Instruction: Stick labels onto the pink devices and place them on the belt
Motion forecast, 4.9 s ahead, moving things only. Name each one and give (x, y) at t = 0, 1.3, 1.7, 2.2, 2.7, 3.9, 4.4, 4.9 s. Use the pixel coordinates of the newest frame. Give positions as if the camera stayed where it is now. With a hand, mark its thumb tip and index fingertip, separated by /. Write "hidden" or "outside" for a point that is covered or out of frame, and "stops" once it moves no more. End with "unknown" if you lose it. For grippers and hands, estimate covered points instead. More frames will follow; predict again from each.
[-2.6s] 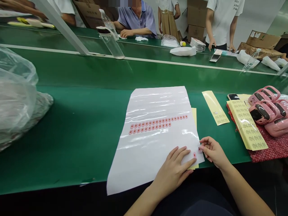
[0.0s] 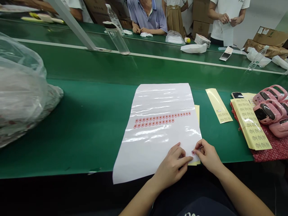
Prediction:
white sheet of pink labels: (158, 129) (158, 129) (159, 128) (160, 128) (158, 128) (171, 134) (176, 137) (180, 122)
left hand: (185, 159)/(193, 159) (185, 159)/(194, 157) (185, 157)/(194, 151) (187, 157)/(194, 153) (190, 164)/(195, 151) (178, 153)/(181, 139) (182, 173)/(191, 154) (160, 158)/(175, 150)
right hand: (194, 151)/(196, 152) (200, 147)/(196, 145) (206, 140)/(206, 139) (212, 137)/(211, 135) (210, 140)/(210, 139) (194, 167)/(189, 147) (201, 178)/(194, 152) (211, 154)/(198, 143)

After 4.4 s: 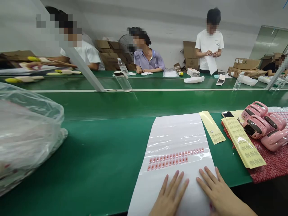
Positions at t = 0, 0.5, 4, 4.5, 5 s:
white sheet of pink labels: (173, 165) (175, 149) (194, 124) stops
long yellow backing sheet: (192, 140) (192, 140) (213, 162) (212, 164) outside
left hand: (182, 210)/(190, 183) (155, 189)/(170, 178) unknown
right hand: (204, 215)/(193, 180) (209, 179)/(195, 169) (213, 167)/(206, 163) (219, 165)/(208, 159) outside

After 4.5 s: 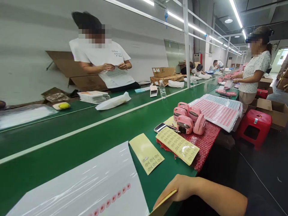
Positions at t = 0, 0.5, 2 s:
long yellow backing sheet: (163, 203) (216, 139) (213, 136)
right hand: (168, 198)/(152, 207) (236, 150)/(229, 145) (221, 144)/(215, 140)

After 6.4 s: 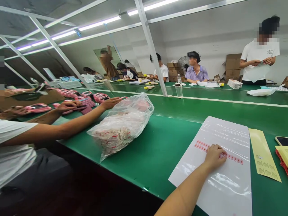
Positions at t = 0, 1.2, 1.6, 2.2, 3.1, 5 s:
white sheet of pink labels: (218, 162) (217, 161) (212, 168) (222, 194) (225, 175) (223, 172)
left hand: (227, 158)/(228, 156) (225, 160)/(228, 154) (198, 196)/(201, 177) unknown

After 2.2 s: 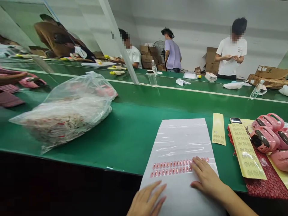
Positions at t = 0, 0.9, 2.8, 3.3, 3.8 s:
white sheet of pink labels: (181, 165) (186, 151) (183, 149) (180, 148) (178, 150)
right hand: (191, 185)/(189, 164) (193, 183)/(189, 166) (183, 189)/(190, 163) (179, 187)/(184, 166) (178, 189)/(182, 169)

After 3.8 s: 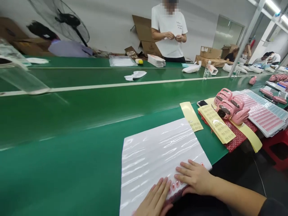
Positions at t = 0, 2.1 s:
white sheet of pink labels: (158, 163) (165, 164)
right hand: (179, 197)/(173, 177) (202, 129)/(197, 125)

